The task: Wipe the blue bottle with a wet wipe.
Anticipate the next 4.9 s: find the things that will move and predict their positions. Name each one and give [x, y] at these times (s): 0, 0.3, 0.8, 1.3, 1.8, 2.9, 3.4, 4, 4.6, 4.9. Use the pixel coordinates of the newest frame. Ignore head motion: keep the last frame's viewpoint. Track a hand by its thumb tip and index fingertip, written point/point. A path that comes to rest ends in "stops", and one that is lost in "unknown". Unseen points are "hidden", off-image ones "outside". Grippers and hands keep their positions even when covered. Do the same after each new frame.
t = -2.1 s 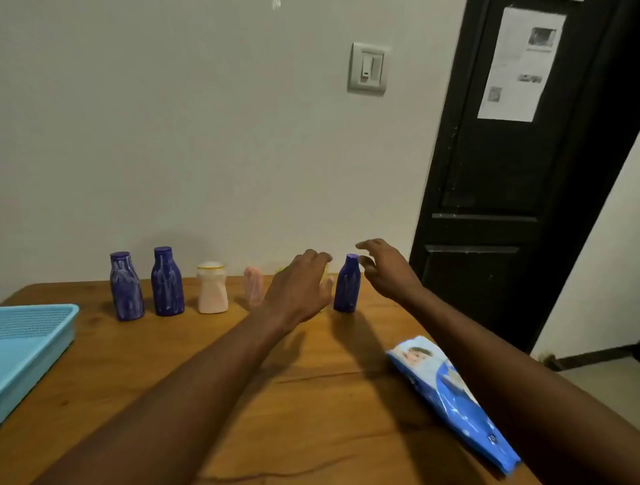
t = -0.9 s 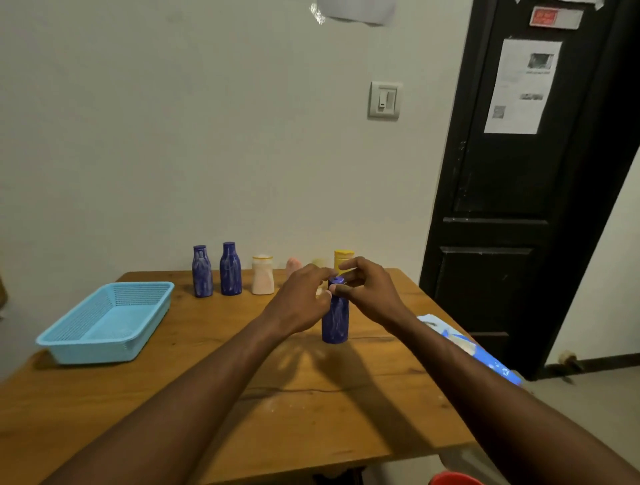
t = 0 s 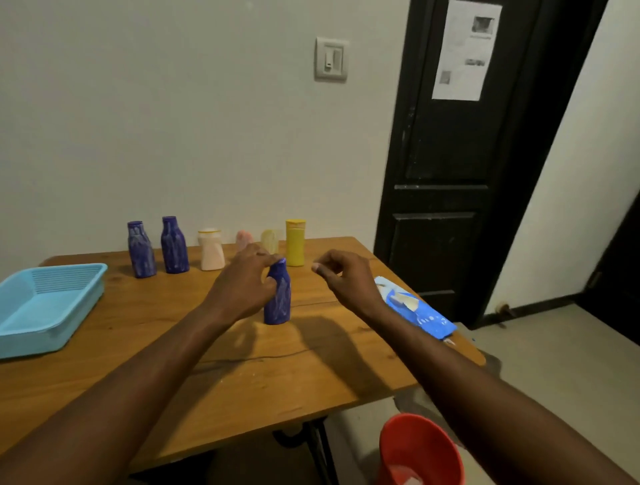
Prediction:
white wet wipe: [407, 301] [407, 301] [403, 301] [408, 286] [331, 282] [282, 297] [282, 308] [272, 306] [277, 285] [279, 312]
left hand: [273, 278]/[282, 252] [276, 278]/[283, 253] [277, 281]/[282, 253] [280, 281]/[280, 253] [279, 263]/[281, 259] [285, 259]/[283, 264] stops
right hand: [315, 265]/[315, 267] [397, 277]/[393, 274] [405, 301]/[409, 305] [417, 278]/[415, 279] [332, 280]/[334, 276] [255, 327]/[281, 281] [257, 334]/[282, 295] [240, 325]/[275, 288] [248, 310]/[287, 266] [253, 337]/[281, 296]

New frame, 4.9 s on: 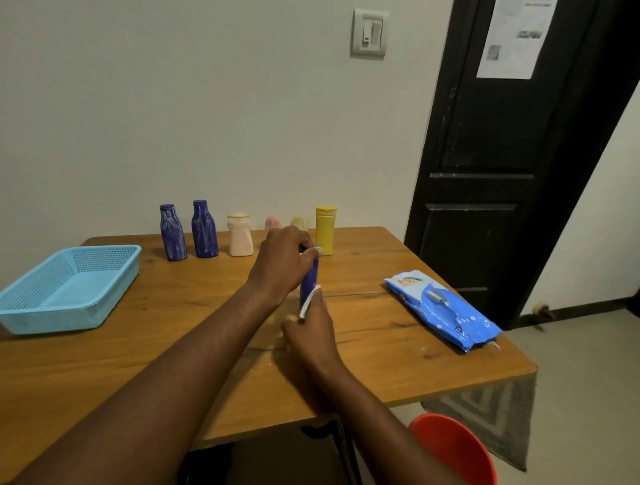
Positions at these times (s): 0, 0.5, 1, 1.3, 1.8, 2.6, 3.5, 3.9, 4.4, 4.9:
white wet wipe: [310, 301] [310, 299] [317, 290] [311, 279] [306, 274] [319, 272] [309, 287] [316, 268] [313, 274] [310, 280]
left hand: [320, 246]/[317, 251] [320, 246]/[316, 252] [319, 245]/[316, 251] [318, 245]/[316, 252] [312, 248]/[316, 246] [314, 248]/[316, 245] [306, 247]/[311, 246] [304, 246]/[311, 245] [305, 247]/[310, 245] [309, 250]/[310, 248]
right hand: [283, 325]/[311, 285] [280, 317]/[315, 280] [289, 317]/[302, 287] [281, 305]/[312, 257] [281, 300]/[317, 253] [307, 290]/[312, 256] [293, 306]/[311, 267] [294, 292]/[300, 257] [294, 292]/[297, 269] [281, 293]/[302, 258]

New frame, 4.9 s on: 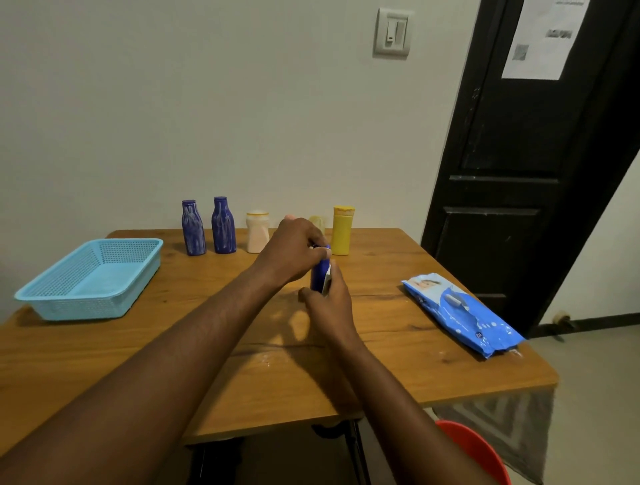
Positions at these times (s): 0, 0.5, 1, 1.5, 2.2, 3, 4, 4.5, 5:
white wet wipe: [328, 279] [318, 281] [313, 290] [323, 293] [319, 277] [327, 256] [321, 269] [330, 264] [323, 232]
right hand: [299, 291]/[321, 257] [291, 299]/[325, 259] [287, 308]/[319, 269] [301, 314]/[311, 289] [297, 293]/[319, 256] [310, 271]/[312, 238] [304, 292]/[330, 248] [323, 287]/[333, 249] [320, 273]/[326, 224]

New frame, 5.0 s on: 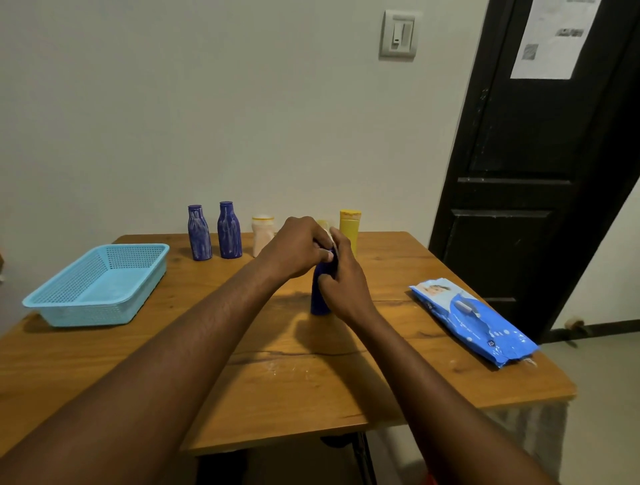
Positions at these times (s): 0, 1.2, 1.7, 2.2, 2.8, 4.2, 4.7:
white wet wipe: [330, 238] [324, 259] [336, 265] [335, 261] [336, 270] [337, 285] [342, 289]
left hand: [330, 254]/[336, 249] [321, 247]/[329, 250] [328, 252]/[329, 249] [330, 251]/[329, 250] [334, 253]/[329, 252] [353, 250]/[329, 255] [349, 248]/[335, 252]
right hand: [327, 279]/[333, 229] [317, 295]/[334, 236] [316, 299]/[329, 257] [309, 289]/[321, 260] [299, 292]/[334, 268] [312, 304]/[338, 269] [316, 306]/[333, 277]

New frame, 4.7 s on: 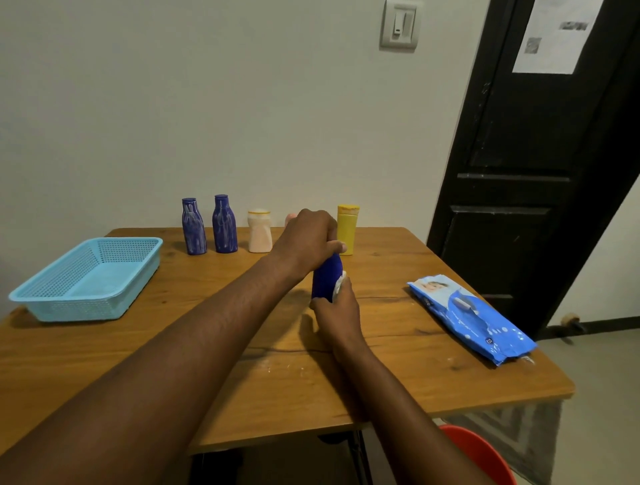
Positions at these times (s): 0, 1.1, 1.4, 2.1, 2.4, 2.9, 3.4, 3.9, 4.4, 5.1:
dark blue bottle: [326, 278] [326, 277] [326, 278] [328, 276] [326, 277] [325, 279] [327, 278] [261, 285] [182, 304] [163, 311]
white wet wipe: [339, 285] [333, 288] [334, 265] [335, 277] [328, 279] [331, 280] [335, 284] [274, 295] [208, 331] [195, 336]
left hand: [347, 243]/[332, 248] [350, 240]/[328, 240] [350, 239]/[329, 237] [350, 242]/[329, 239] [350, 243]/[328, 239] [349, 243]/[328, 237] [347, 246]/[331, 244] [275, 242]/[263, 241] [188, 262]/[174, 259] [173, 272]/[146, 263]
right hand: [313, 303]/[330, 273] [307, 303]/[327, 273] [302, 274]/[331, 247] [305, 296]/[328, 267] [301, 297]/[325, 266] [306, 298]/[324, 270] [320, 300]/[321, 278] [274, 305]/[261, 311] [214, 333]/[196, 342] [203, 333]/[180, 331]

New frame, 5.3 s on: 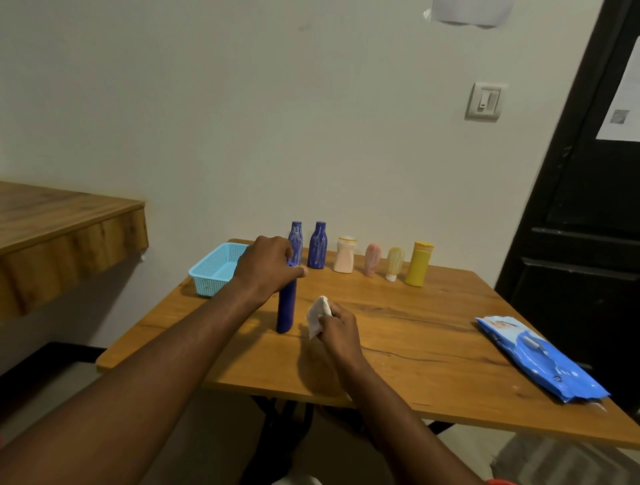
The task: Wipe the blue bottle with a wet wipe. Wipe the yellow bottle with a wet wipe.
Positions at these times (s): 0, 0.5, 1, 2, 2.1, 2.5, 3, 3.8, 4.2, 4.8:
white wet wipe: [318, 315] [362, 294] [435, 291] [434, 292] [438, 294] [446, 312] [443, 309] [427, 294] [417, 300] [408, 327]
yellow bottle: [419, 264] [419, 264] [419, 264] [422, 266] [422, 269] [420, 285] [421, 310] [422, 284] [419, 283] [414, 305]
left hand: [309, 269]/[290, 254] [364, 248]/[360, 240] [416, 277]/[413, 268] [429, 247]/[427, 246] [430, 248]/[429, 247] [431, 258]/[429, 259] [436, 279]/[434, 277] [421, 282]/[425, 286] [421, 280]/[422, 287] [428, 282]/[420, 295]
right hand: [323, 315]/[309, 307] [369, 296]/[362, 285] [426, 290]/[426, 286] [436, 291]/[434, 285] [439, 293]/[439, 287] [446, 311]/[446, 307] [442, 308]/[440, 298] [412, 299]/[425, 282] [391, 322]/[423, 290] [370, 342]/[416, 316]

